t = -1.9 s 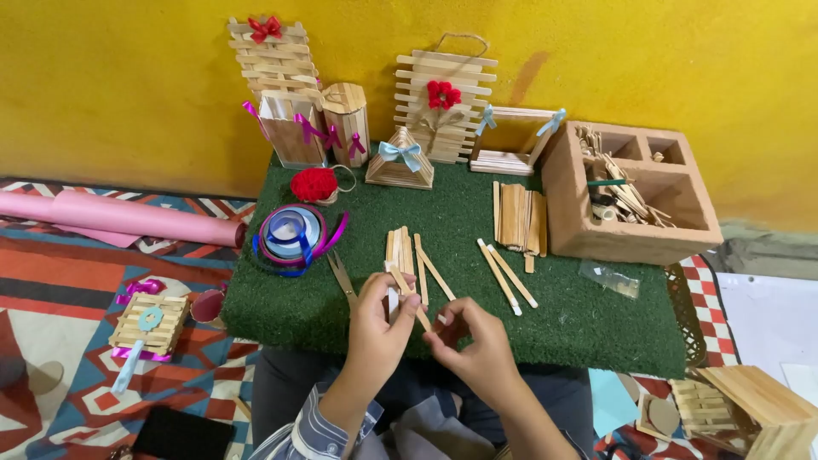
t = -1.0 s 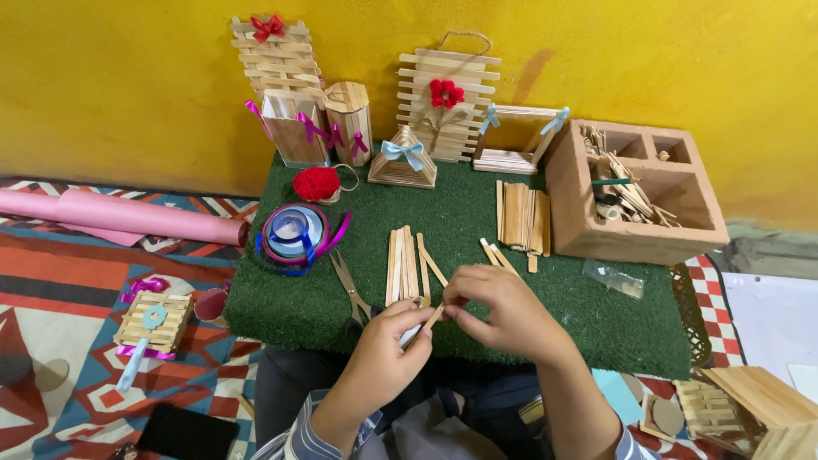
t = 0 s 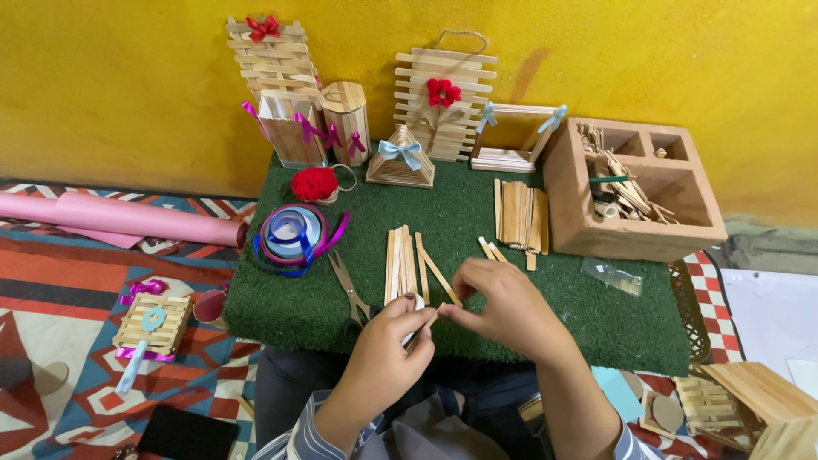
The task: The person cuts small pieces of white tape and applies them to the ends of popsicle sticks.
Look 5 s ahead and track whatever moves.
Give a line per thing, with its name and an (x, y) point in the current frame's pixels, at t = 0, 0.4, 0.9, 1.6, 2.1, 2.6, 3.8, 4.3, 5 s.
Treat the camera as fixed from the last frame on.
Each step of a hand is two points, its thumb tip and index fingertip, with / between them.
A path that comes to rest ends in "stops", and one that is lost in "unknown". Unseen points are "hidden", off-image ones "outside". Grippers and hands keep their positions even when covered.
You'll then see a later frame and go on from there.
white tape roll: (413, 319) (412, 321) (406, 302) (352, 281) (354, 279) (381, 301) (412, 317) (391, 305) (362, 300)
black-handled scissors: (350, 294) (350, 294) (350, 294) (365, 313) (374, 324) (487, 297) (442, 321) (437, 304) (340, 283)
wooden popsicle stick: (427, 322) (430, 319) (427, 294) (464, 279) stops
left hand: (425, 338)/(436, 317) (429, 331)/(442, 318) (422, 315)/(420, 271) (376, 303)/(370, 288) (370, 303)/(351, 269) (386, 309)/(385, 284) (412, 335)/(418, 314) (390, 328)/(387, 313) (362, 324)/(356, 293)
right hand: (445, 313)/(464, 299) (437, 321)/(440, 286) (441, 325)/(441, 320) (389, 341)/(386, 324) (398, 339)/(400, 333) (507, 339)/(500, 301) (465, 364)/(461, 324) (450, 347)/(458, 300) (382, 319)/(374, 307)

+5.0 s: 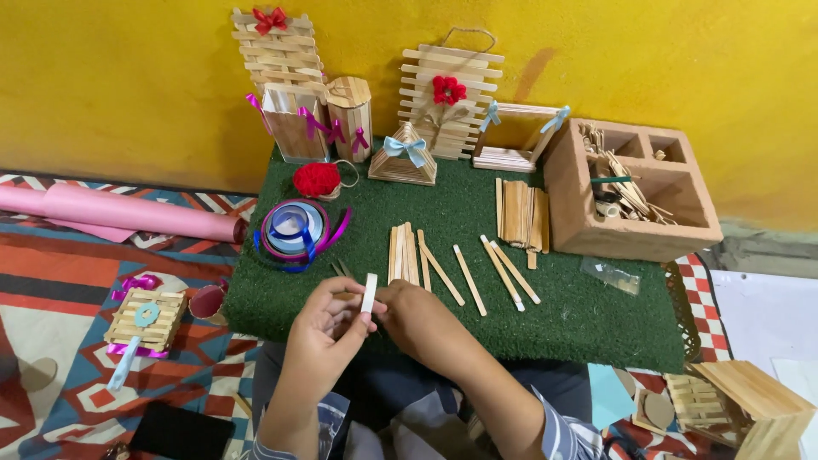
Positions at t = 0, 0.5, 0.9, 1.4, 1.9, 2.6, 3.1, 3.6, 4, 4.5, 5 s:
white tape roll: (368, 298) (395, 314) (392, 290) (397, 300) (439, 295) (434, 295) (434, 292) (411, 302) (418, 299) (385, 290) (340, 282)
black-handled scissors: (349, 281) (372, 298) stops
wooden popsicle stick: (469, 280) (469, 280) (472, 279) (468, 277) (417, 313) (419, 320) (414, 310) (508, 274) (507, 267) stops
left hand: (367, 323)/(362, 291) (400, 334)/(401, 299) (396, 320)/(383, 258) (424, 326)/(430, 308) (440, 315)/(454, 304) (444, 317)/(455, 305) (435, 312)/(447, 303) (415, 317)/(413, 281) (427, 330)/(423, 300) (410, 328)/(406, 292) (348, 295)/(342, 277)
right hand: (387, 317)/(379, 305) (406, 305)/(411, 293) (464, 299)/(468, 287) (491, 306)/(503, 291) (482, 323)/(482, 315) (457, 326)/(461, 325) (467, 323)/(472, 310) (526, 296)/(530, 293) (463, 318)/(465, 294) (415, 327)/(416, 304) (386, 336)/(387, 324)

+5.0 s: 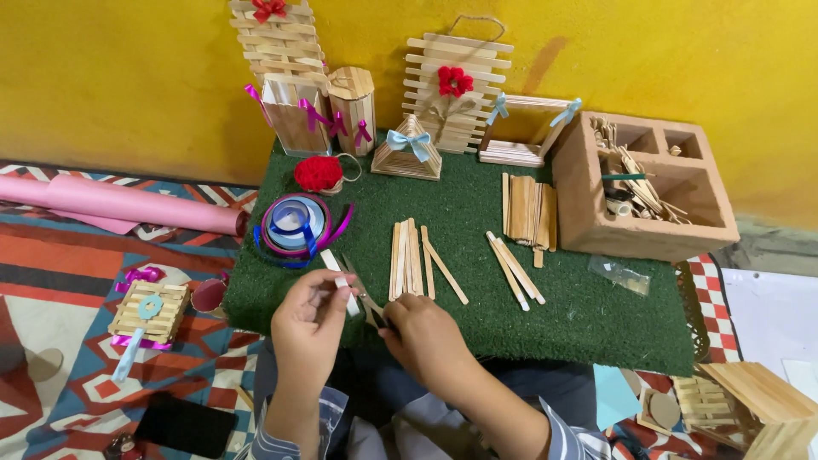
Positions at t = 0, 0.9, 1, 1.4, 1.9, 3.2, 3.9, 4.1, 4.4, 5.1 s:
white tape roll: (340, 281) (399, 311) (408, 316) (422, 331) (423, 334) (390, 335) (348, 311) (327, 298) (340, 303) (399, 336)
black-handled scissors: (366, 299) (467, 308) (463, 312) (468, 316) (469, 316) (436, 307) (421, 283) (390, 289) (365, 285) (375, 283)
left hand: (348, 295)/(342, 276) (400, 305)/(401, 281) (409, 311)/(414, 287) (428, 325)/(436, 303) (429, 326)/(437, 303) (396, 321)/(404, 295) (350, 311)/(344, 255) (323, 299)/(299, 246) (335, 303)/(320, 256) (408, 327)/(410, 284)
right hand: (388, 335)/(388, 323) (478, 365)/(481, 311) (471, 368)/(477, 316) (486, 368)/(476, 314) (491, 354)/(480, 311) (468, 343)/(446, 308) (444, 309)/(425, 283) (397, 312)/(396, 310) (367, 328)/(372, 319) (415, 291)/(419, 286)

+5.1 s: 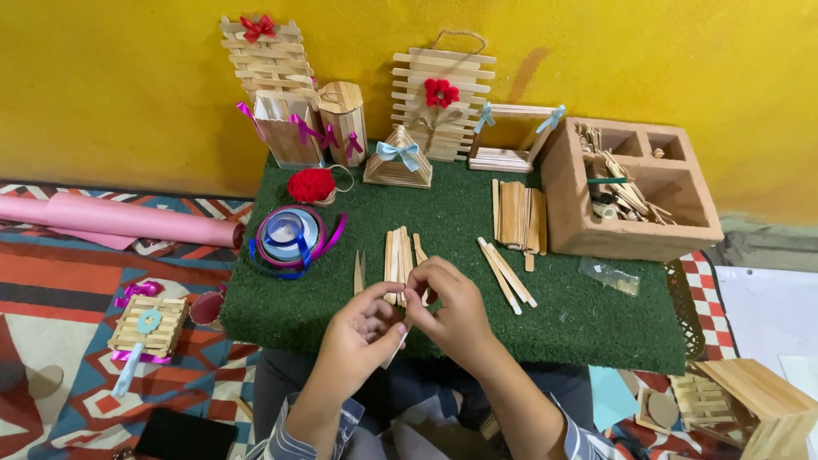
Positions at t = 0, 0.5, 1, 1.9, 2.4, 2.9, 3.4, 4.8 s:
white tape roll: (395, 342) (395, 310) (391, 299) (411, 289) (412, 287) (422, 291) (412, 285) (348, 280)
black-handled scissors: (359, 284) (359, 284) (359, 284) (359, 284) (359, 284) (359, 284) (359, 284) (419, 336)
wooden popsicle stick: (422, 257) (437, 273) (439, 275) (409, 307) (408, 304) (474, 277) (464, 271) (464, 271)
left hand: (403, 333)/(404, 290) (381, 306)/(372, 262) (411, 312)/(403, 272) (430, 307)/(438, 297) (429, 307)/(437, 295) (430, 319)/(423, 268) (430, 325)/(432, 276) (349, 294)/(346, 274)
right hand: (408, 297)/(412, 292) (448, 284)/(459, 278) (467, 298)/(489, 290) (453, 315)/(456, 313) (453, 314)/(458, 297) (479, 313)/(493, 301) (437, 314)/(437, 296) (460, 360)/(439, 335)

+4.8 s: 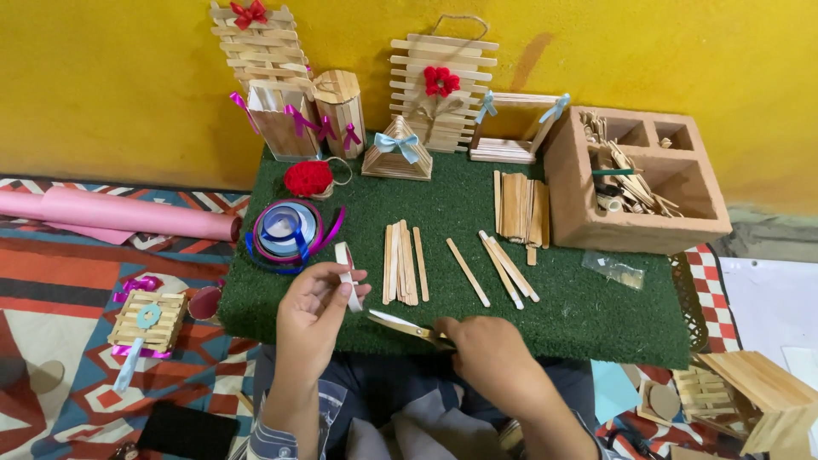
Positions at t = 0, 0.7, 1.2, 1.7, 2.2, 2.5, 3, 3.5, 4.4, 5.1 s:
white tape roll: (349, 276) (419, 316) (421, 317) (421, 315) (398, 305) (337, 291) (379, 296) (412, 296) (412, 276) (432, 310)
black-handled scissors: (421, 332) (449, 305) (451, 311) (454, 311) (455, 291) (386, 302) (361, 290) stops
wooden popsicle stick: (468, 272) (468, 272) (468, 272) (468, 272) (468, 272) (468, 272) (468, 272) (468, 272) (427, 315) (437, 320)
left hand: (349, 289)/(347, 269) (419, 318)/(429, 295) (421, 322)/(431, 299) (423, 323)/(432, 302) (401, 320)/(408, 293) (338, 303)/(328, 271) (381, 313)/(380, 280) (416, 326)/(382, 249) (428, 298)/(433, 300) (445, 328)/(448, 341)
right hand: (461, 356)/(441, 331) (470, 356)/(459, 303) (475, 357)/(463, 307) (476, 360)/(463, 308) (464, 336)/(475, 288) (399, 337)/(413, 315) (398, 289)/(394, 278) (419, 298)/(426, 293) (432, 330)/(442, 313) (454, 319)/(455, 311)

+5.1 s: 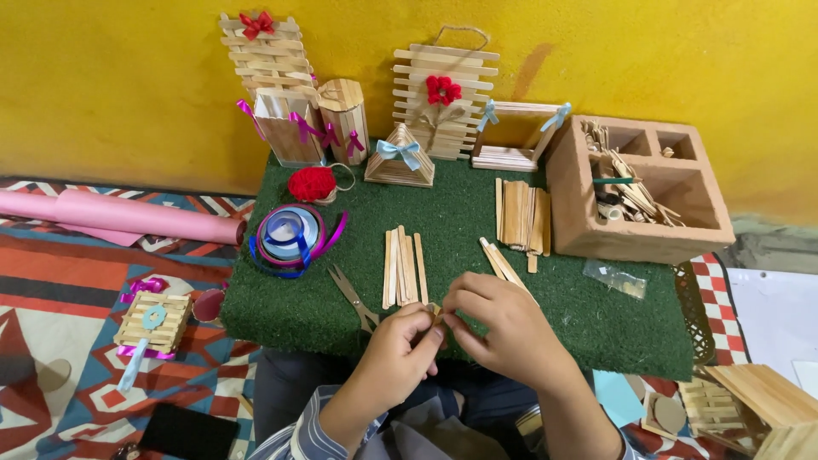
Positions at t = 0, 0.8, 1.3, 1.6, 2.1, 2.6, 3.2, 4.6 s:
white tape roll: (429, 314) (429, 313) (429, 313) (429, 312) (431, 315) (424, 286) (399, 279) (383, 291)
wooden popsicle stick: (432, 325) (432, 323) (433, 323) (434, 323) (442, 326) (430, 321) (480, 276) (482, 280)
left hand: (442, 333)/(445, 346) (443, 334)/(446, 344) (441, 335)/(448, 341) (440, 334)/(448, 340) (447, 343)/(449, 347) (429, 302)/(441, 302) (410, 296)/(406, 252) (390, 309)/(389, 283)
right hand: (451, 323)/(452, 316) (449, 319)/(450, 314) (449, 321)/(448, 314) (449, 322)/(449, 315) (456, 327)/(466, 316) (444, 328)/(446, 307) (481, 300)/(494, 298) (418, 296)/(419, 270)

